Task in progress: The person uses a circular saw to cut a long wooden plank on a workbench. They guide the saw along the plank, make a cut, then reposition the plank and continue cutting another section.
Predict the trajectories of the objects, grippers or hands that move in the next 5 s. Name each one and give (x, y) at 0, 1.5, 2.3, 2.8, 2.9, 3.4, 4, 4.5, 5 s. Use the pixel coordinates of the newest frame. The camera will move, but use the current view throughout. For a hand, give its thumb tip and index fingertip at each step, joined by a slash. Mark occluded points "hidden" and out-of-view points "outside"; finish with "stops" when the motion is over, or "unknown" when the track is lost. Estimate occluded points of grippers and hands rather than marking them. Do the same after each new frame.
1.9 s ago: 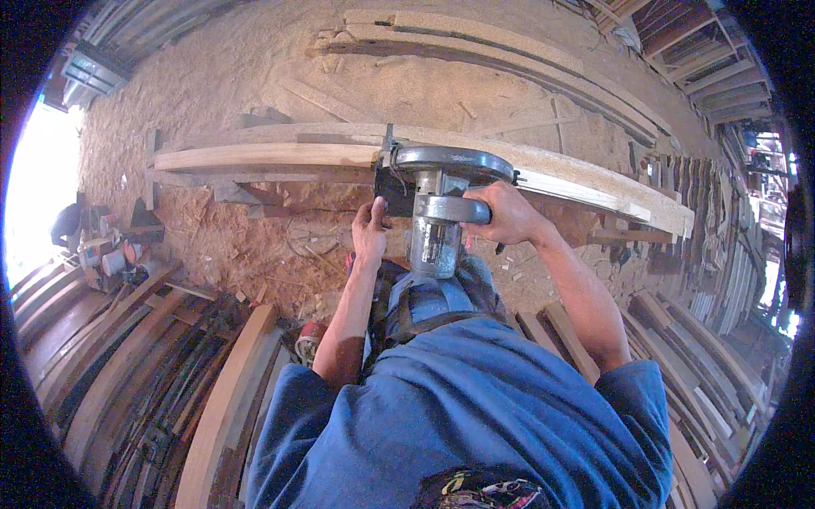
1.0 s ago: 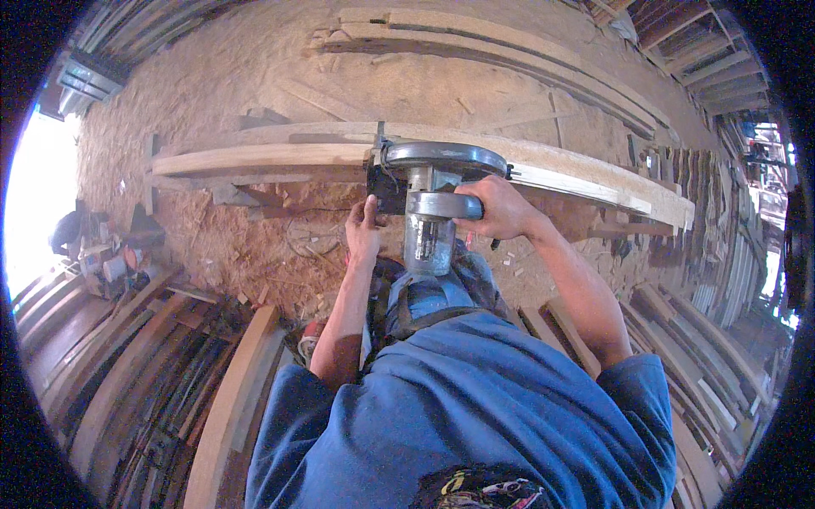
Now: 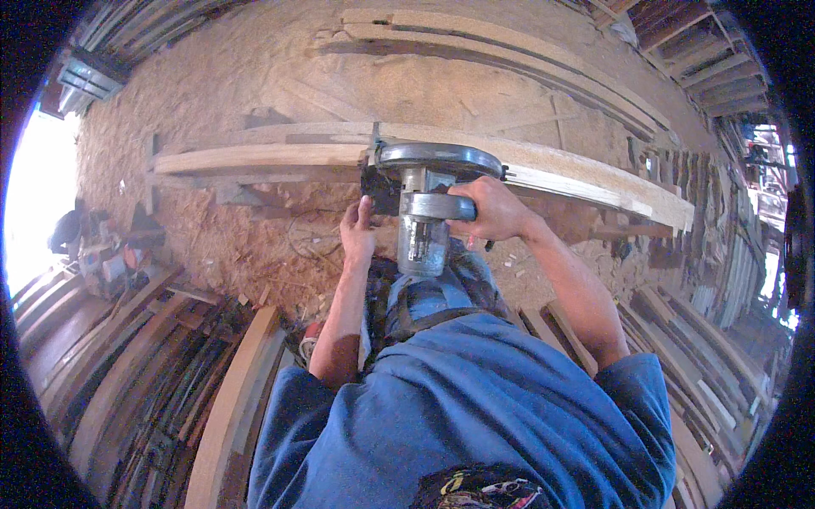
metal circular saw: (428, 190) (428, 196) (421, 179) (426, 182) (424, 186) (428, 182) (427, 172) (429, 168) (434, 169)
long pale wooden plank: (349, 154) (349, 154) (349, 154) (349, 154) (349, 154) (496, 166) (346, 150) stops
left hand: (363, 198)/(370, 203) (368, 201)/(374, 208) (450, 239)/(387, 213) (438, 234)/(386, 220) (439, 235)/(388, 217) (441, 230)/(388, 213) (444, 225)/(392, 209) (451, 221)/(406, 206) (375, 179)/(383, 189)
right hand: (453, 227)/(449, 211) (454, 223)/(453, 213) (450, 221)/(437, 203) (488, 217)/(487, 179) (539, 198)/(547, 166) (593, 190)/(584, 174) (544, 175)/(542, 147) (451, 202)/(454, 186) (462, 200)/(459, 188)

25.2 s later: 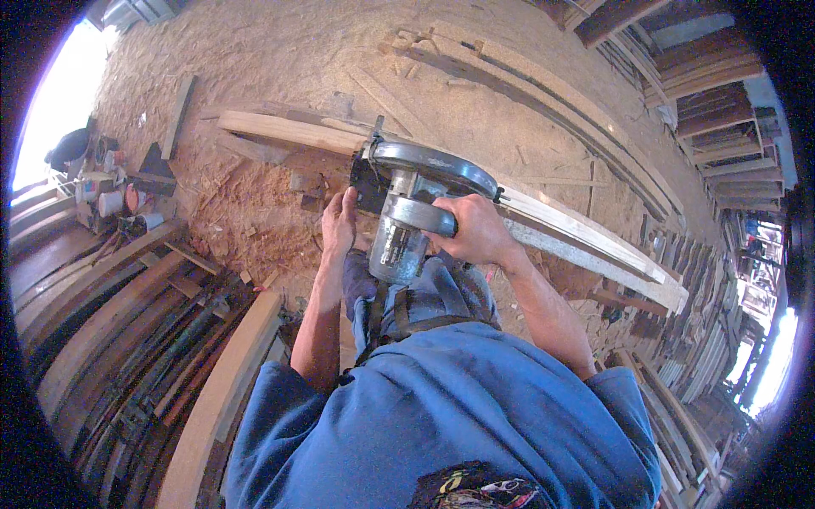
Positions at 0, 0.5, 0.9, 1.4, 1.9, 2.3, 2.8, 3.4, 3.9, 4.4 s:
left hand: (349, 188)/(355, 200) (347, 189)/(355, 200) (348, 188)/(354, 195) (355, 189)/(357, 196) (367, 186)/(364, 192) (363, 187)/(365, 199) (357, 186)/(360, 200) stops

